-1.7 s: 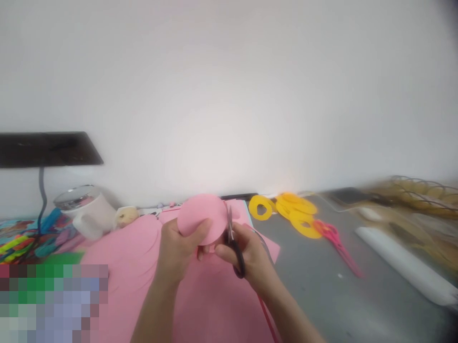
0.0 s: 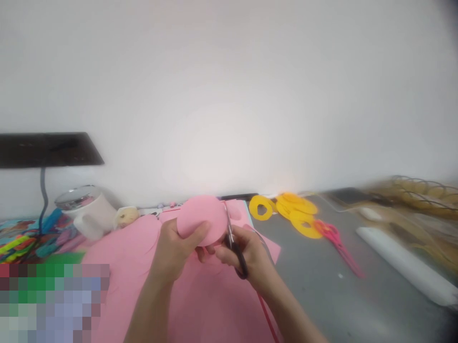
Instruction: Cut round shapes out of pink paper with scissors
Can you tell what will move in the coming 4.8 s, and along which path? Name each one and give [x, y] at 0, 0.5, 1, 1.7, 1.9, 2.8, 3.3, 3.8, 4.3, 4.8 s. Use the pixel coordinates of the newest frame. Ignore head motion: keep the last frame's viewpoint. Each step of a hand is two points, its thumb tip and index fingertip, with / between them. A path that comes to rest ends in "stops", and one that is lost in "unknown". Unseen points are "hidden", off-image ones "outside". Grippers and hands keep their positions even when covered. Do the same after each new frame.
black-handled scissors: [235, 246] [234, 245] [234, 245] [233, 245] [233, 245] [234, 246] [249, 232] [251, 232] [234, 243] [234, 245]
left hand: [212, 226]/[209, 241] [212, 227]/[209, 243] [210, 224]/[208, 243] [205, 221]/[198, 247] [205, 220]/[196, 247] [209, 226]/[199, 249] [215, 230]/[206, 250] [213, 225]/[207, 243] [211, 225]/[204, 247] [210, 226]/[193, 259]
right hand: [213, 252]/[219, 250] [210, 250]/[222, 252] [211, 251]/[221, 252] [209, 252]/[218, 252] [210, 252]/[218, 253] [212, 252]/[221, 249] [227, 228]/[233, 224] [226, 229]/[234, 224] [211, 246]/[221, 246] [211, 252]/[226, 249]

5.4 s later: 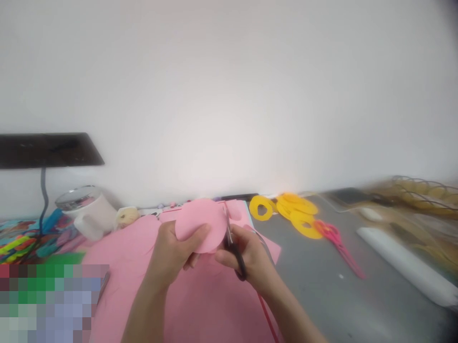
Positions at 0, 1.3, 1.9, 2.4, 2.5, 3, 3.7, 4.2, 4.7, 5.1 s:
pink paper circle: [200, 225] [198, 226] [198, 227] [198, 227] [197, 228] [197, 228] [198, 228] [203, 231] [197, 216] [203, 221]
black-handled scissors: [233, 247] [232, 248] [231, 248] [231, 249] [231, 250] [231, 250] [232, 249] [246, 238] [234, 246] [233, 248]
left hand: [209, 226]/[191, 259] [207, 227]/[187, 258] [206, 228]/[187, 259] [205, 230]/[187, 260] [205, 229]/[187, 260] [206, 229]/[188, 261] [206, 230]/[188, 260] [211, 232]/[197, 252] [205, 217]/[200, 242] [210, 221]/[206, 248]
right hand: [210, 258]/[227, 250] [208, 258]/[226, 253] [208, 262]/[229, 254] [207, 263]/[228, 255] [207, 263]/[228, 255] [207, 264]/[230, 256] [208, 262]/[226, 256] [220, 237]/[227, 227] [215, 249]/[219, 243] [212, 253]/[219, 249]

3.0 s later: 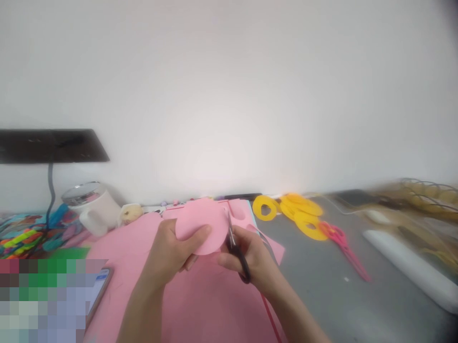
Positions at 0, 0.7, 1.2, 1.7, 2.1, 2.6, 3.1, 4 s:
pink paper circle: [202, 226] [203, 226] [207, 229] [201, 214] [207, 219] stops
black-handled scissors: [235, 249] [236, 248] [250, 237] [239, 244] stops
left hand: [210, 227]/[192, 258] [211, 228]/[192, 258] [215, 230]/[201, 249] [209, 215]/[204, 239] [215, 219]/[210, 246] [213, 219]/[207, 247] [215, 220]/[208, 249] [212, 218]/[206, 245]
right hand: [211, 262]/[234, 254] [212, 260]/[230, 254] [225, 235]/[231, 226] [219, 247]/[223, 241] [217, 251]/[224, 247] [214, 253]/[226, 247] [215, 255]/[231, 250] [215, 253]/[223, 251]

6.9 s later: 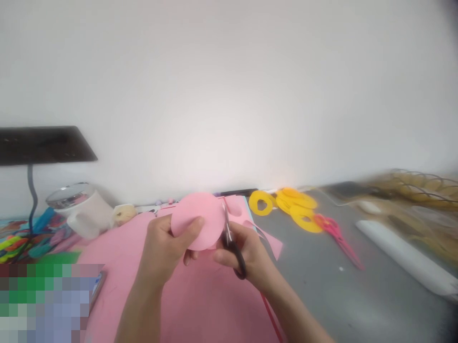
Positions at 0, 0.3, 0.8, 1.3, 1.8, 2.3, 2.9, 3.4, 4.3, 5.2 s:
pink paper circle: [198, 220] [198, 221] [196, 218] [194, 194] [210, 186] [209, 222] [223, 329] outside outside outside
black-handled scissors: [231, 245] [231, 245] [238, 236] [230, 234] [226, 237] [225, 235] [280, 313] outside outside outside
pink paper scraps: [240, 213] [240, 213] [240, 213] [218, 234] [216, 238] [221, 239] [222, 293] stops
left hand: [202, 219]/[195, 246] [203, 219]/[195, 246] [199, 215]/[190, 248] [208, 206]/[205, 231] [228, 206]/[217, 236] [229, 257]/[222, 271] [217, 339]/outside [209, 339]/outside outside outside
right hand: [207, 259]/[226, 250] [207, 258]/[224, 249] [217, 239]/[221, 235] [209, 237]/[218, 226] [210, 236]/[217, 231] [214, 226]/[214, 227] [235, 326]/[244, 283] outside unknown

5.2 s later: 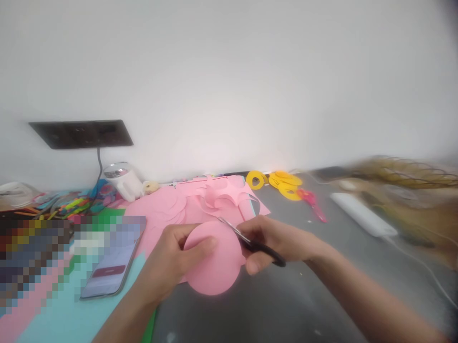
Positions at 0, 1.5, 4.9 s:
pink paper circle: [213, 258] [204, 241] [194, 233]
black-handled scissors: [252, 245] [261, 234] [228, 236]
pink paper scraps: [221, 199] [221, 199] [263, 196]
left hand: [221, 242]/[210, 257] [206, 231]/[198, 247] [267, 235]/[284, 229]
right hand: [245, 280]/[252, 260] [248, 255]/[245, 245] [264, 182]/[263, 186]

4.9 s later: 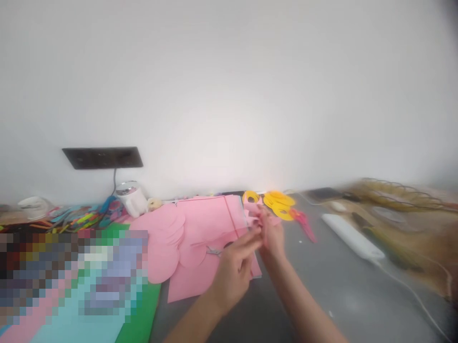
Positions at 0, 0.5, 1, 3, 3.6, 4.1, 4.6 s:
black-handled scissors: [223, 251] [223, 251] [223, 251] [223, 251] [225, 255] [253, 252] [258, 255]
pink paper scraps: [255, 215] [251, 239] [260, 248] hidden hidden hidden hidden
pink paper sheet: [210, 241] [210, 241] [210, 241] [210, 241] [210, 241] [207, 241] [182, 228]
left hand: [256, 251]/[272, 246] [241, 224]/[245, 220] [243, 259]/[244, 242] [237, 290]/[238, 260] [235, 289]/[229, 274] [218, 265]/[222, 278] [168, 234]/[176, 239]
right hand: [255, 203]/[255, 207] [245, 228]/[249, 236] [253, 221]/[256, 231] [294, 305]/[298, 303] [237, 260]/[225, 254] [263, 242]/[247, 227] [264, 235]/[259, 232]

